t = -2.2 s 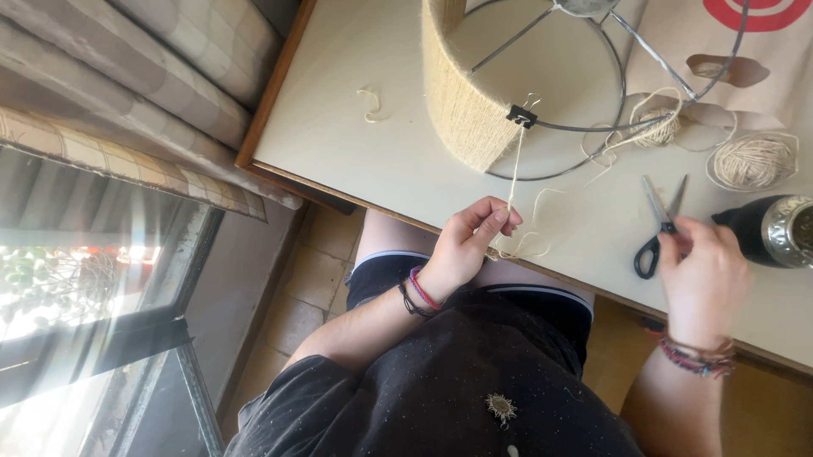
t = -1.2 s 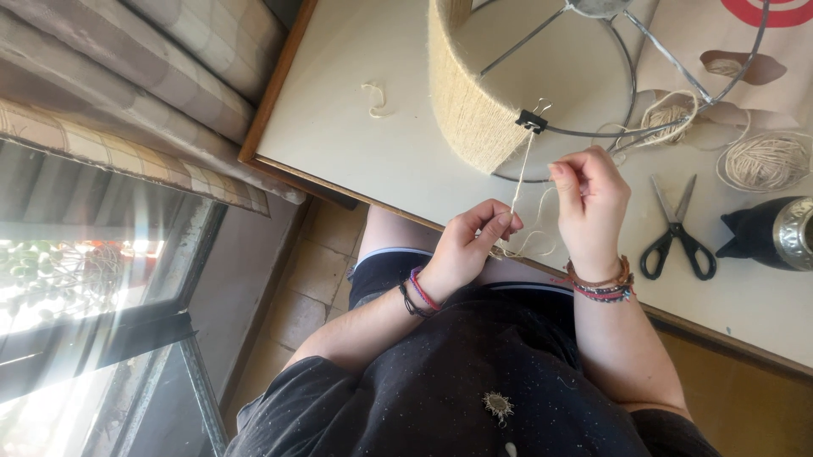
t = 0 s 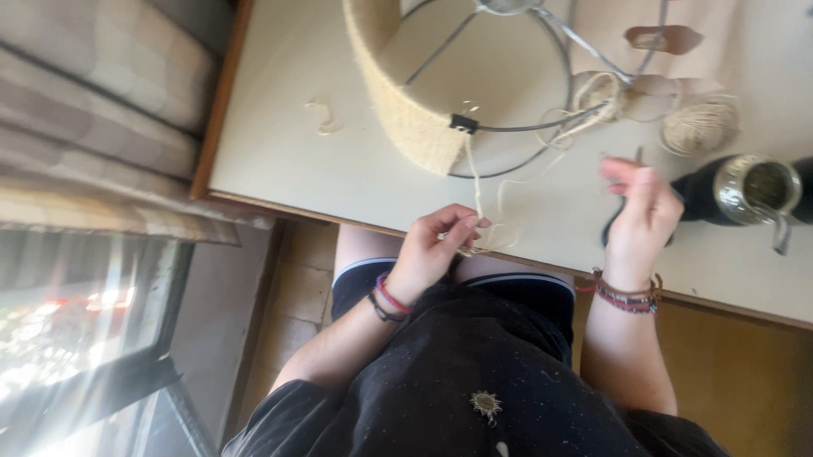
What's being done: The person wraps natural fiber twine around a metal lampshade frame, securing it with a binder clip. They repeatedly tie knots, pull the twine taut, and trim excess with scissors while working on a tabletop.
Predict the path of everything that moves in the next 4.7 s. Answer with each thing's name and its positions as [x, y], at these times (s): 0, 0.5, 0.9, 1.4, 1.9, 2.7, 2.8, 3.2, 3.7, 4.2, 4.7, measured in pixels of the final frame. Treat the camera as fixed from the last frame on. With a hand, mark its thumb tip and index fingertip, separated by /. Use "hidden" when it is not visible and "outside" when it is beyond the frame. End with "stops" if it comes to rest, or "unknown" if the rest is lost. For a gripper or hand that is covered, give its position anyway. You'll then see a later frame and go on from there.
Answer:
metal lampshade frame partly wrapped in twine: [495, 61] [495, 61] [495, 61] [495, 61] [495, 61] [497, 62] [495, 60] [489, 37] [510, 24] [511, 33] [516, 26]
black binder clip: [464, 123] [464, 123] [464, 123] [464, 123] [564, 133] [562, 207] stops
loose strand of twine: [480, 216] [462, 194] [461, 198] [478, 171] [444, 175] [444, 187] [440, 195] [431, 200] [458, 194] [472, 142] [506, 11]
left hand: [474, 220]/[484, 227] [439, 202]/[444, 187] [463, 204]/[472, 215] [467, 180]/[483, 161] [436, 178]/[453, 189] [437, 193]/[454, 199] [431, 199]/[450, 202] [426, 205]/[442, 207] [457, 186]/[456, 191] [481, 176]/[482, 170] [511, 10]/outside
right hand: [644, 173]/[601, 166] [455, 198]/[451, 201] [475, 207]/[467, 195] [467, 138]/[479, 103] [568, 133]/[578, 121] [465, 194]/[462, 188] [459, 191]/[460, 187] [447, 204]/[450, 190] [483, 192]/[480, 163] [477, 197]/[467, 186] [479, 203]/[473, 186]

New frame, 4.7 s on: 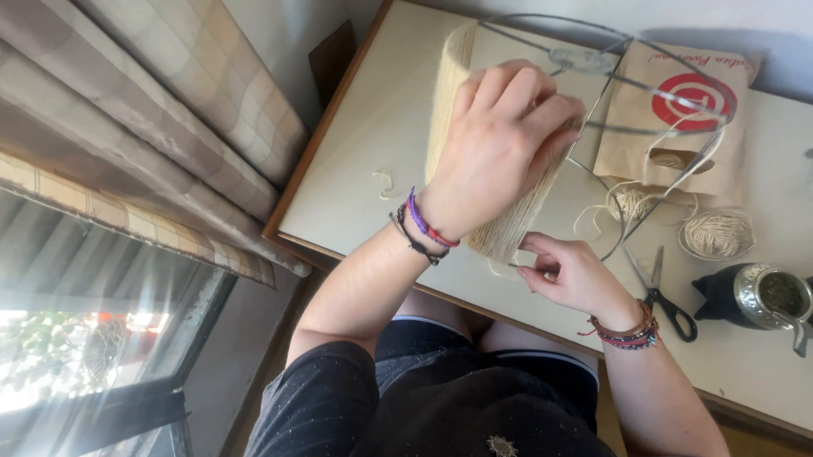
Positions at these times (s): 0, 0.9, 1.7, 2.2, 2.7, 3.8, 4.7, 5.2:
metal lampshade frame partly wrapped in twine: [572, 137] [569, 152] [564, 149] [560, 145] [559, 146] [550, 149] stops
black binder clip: [596, 285] [596, 285] [596, 285] [596, 285] [596, 285] [596, 285] [590, 217] [509, 214]
loose strand of twine: [574, 129] [576, 137] [576, 152] [510, 316] [498, 277] stops
left hand: [578, 129]/[571, 112] [573, 151]/[562, 167] [571, 157]/[567, 174] [505, 330]/[513, 317] [493, 290]/[504, 279] [498, 283]/[505, 280] stops
right hand: [522, 271]/[518, 255] [626, 183]/[561, 97] [588, 179]/[592, 169] [593, 164]/[590, 162] [590, 165]/[589, 163] [616, 186]/[627, 163] [603, 210]/[603, 214] [551, 180]/[583, 142]

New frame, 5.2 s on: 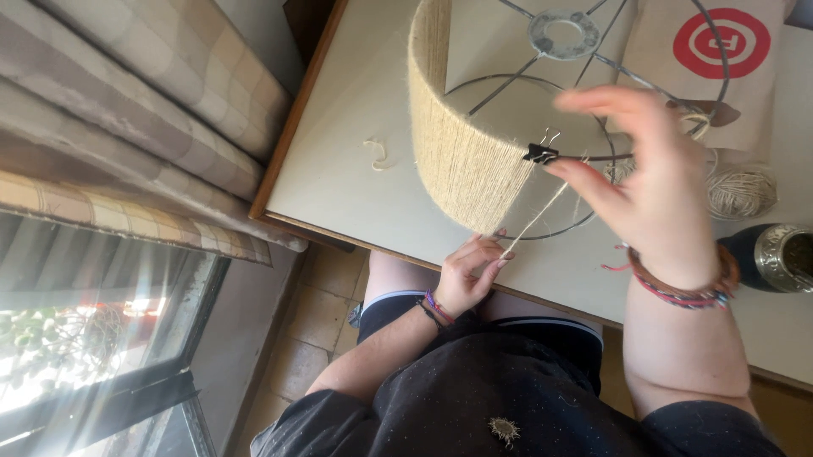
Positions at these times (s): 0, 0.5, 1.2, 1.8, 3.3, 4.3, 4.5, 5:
metal lampshade frame partly wrapped in twine: [559, 112] [547, 92] [534, 109] [551, 136] stops
small ball of twine: hidden [609, 176] [556, 183] [534, 180] [597, 253] [521, 185] [530, 169] [649, 174]
loose strand of twine: [507, 253] [505, 244] [502, 242] [531, 229] [510, 219] [509, 228] [511, 231] [510, 241]
left hand: [503, 260]/[511, 258] [507, 251]/[515, 249] [491, 247]/[492, 245] [529, 166]/[533, 152] [512, 226]/[509, 226] [507, 246]/[513, 245] [522, 263]/[516, 262] [643, 203]/[647, 143]
right hand: [567, 150]/[606, 103] [594, 192]/[618, 157] [582, 210]/[570, 201] [527, 194]/[548, 159] [587, 266]/[603, 227] [519, 205]/[527, 168] [524, 175]/[541, 145] [583, 256]/[584, 229]

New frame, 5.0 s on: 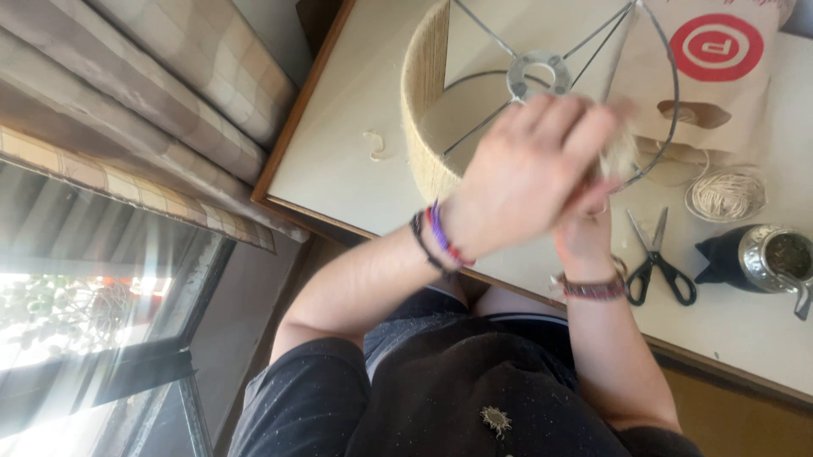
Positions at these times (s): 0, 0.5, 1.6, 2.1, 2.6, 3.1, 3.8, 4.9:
small ball of twine: [616, 155] [529, 298] [539, 266] [539, 265] [535, 265] [551, 272] [615, 252] [605, 221]
loose strand of twine: [499, 232] [495, 242] [501, 226] [499, 226] [497, 223] [503, 237] [495, 263] [493, 236]
left hand: [612, 184]/[614, 125] [537, 269]/[545, 290] [534, 271]/[534, 254] [533, 262]/[527, 258] [534, 276]/[525, 270] [507, 244]/[511, 245] [490, 263]/[478, 282] [498, 244]/[504, 217]
right hand: [565, 244]/[567, 218] [576, 270]/[565, 257] [563, 280]/[571, 265] [559, 277]/[566, 269] [552, 282]/[553, 262] [546, 288]/[561, 256] [593, 256]/[636, 251] [623, 215]/[621, 195]

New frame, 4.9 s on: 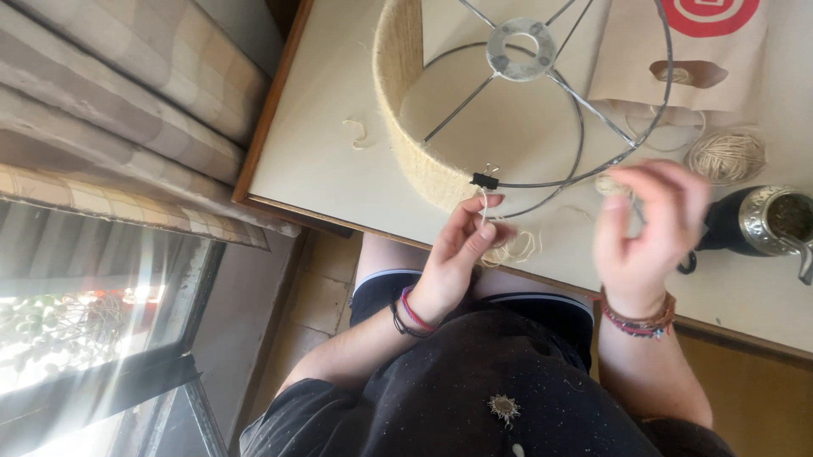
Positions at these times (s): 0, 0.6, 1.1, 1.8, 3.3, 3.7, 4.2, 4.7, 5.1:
metal lampshade frame partly wrapped in twine: [511, 99] [511, 99] [511, 99] [522, 97] [527, 64] [529, 67] [535, 76] [529, 69] [530, 65]
black binder clip: [484, 180] [666, 174] [592, 175] stops
loose strand of twine: [484, 222] [469, 205] [469, 211] [460, 214] [478, 229] [477, 223] [560, 86] [562, 19] outside
left hand: [489, 230]/[494, 201] [466, 203]/[483, 201] [463, 216]/[476, 215] [453, 220]/[465, 221] [485, 215]/[475, 216] [510, 141]/[504, 115] [561, 72]/[543, 70] [557, 37]/[547, 63] [528, 12]/[525, 37]
right hand: [619, 191]/[616, 170] [683, 165]/[678, 165] [604, 188]/[619, 176] [473, 226]/[486, 228] [501, 221]/[501, 217] [507, 225]/[508, 211] [562, 57]/[555, 37] [565, 29]/outside [600, 59]/[614, 17]

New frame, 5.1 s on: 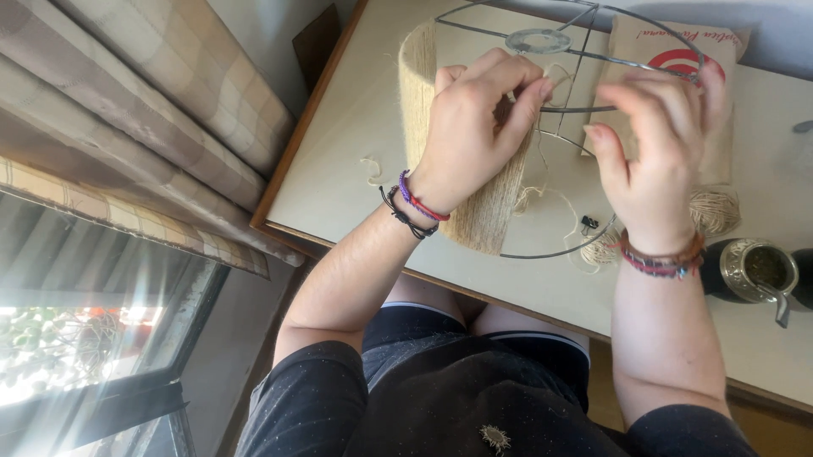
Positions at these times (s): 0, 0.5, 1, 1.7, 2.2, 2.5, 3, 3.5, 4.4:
metal lampshade frame partly wrapped in twine: [544, 124] [559, 117] [545, 120] [524, 93] [536, 100] [537, 98] [544, 105] [544, 113] [547, 124]
loose strand of twine: [553, 76] [507, 292] [495, 258] [502, 222] [499, 231] [520, 243] [506, 245] [505, 244] [504, 236]
left hand: [545, 85]/[540, 103] [490, 301]/[498, 309] [497, 252]/[497, 268] [490, 221]/[501, 225] [490, 230]/[501, 235] [495, 227]/[503, 237] [502, 233]/[506, 240] [511, 239]/[503, 246] [486, 251]/[480, 240]
right hand: [601, 124]/[610, 92] [626, 94]/[621, 83] [604, 100]/[598, 99] [584, 274]/[584, 254] [643, 165]/[646, 187] [560, 273]/[576, 290] [538, 240]/[536, 232] [516, 243]/[513, 214] [510, 254]/[505, 239]

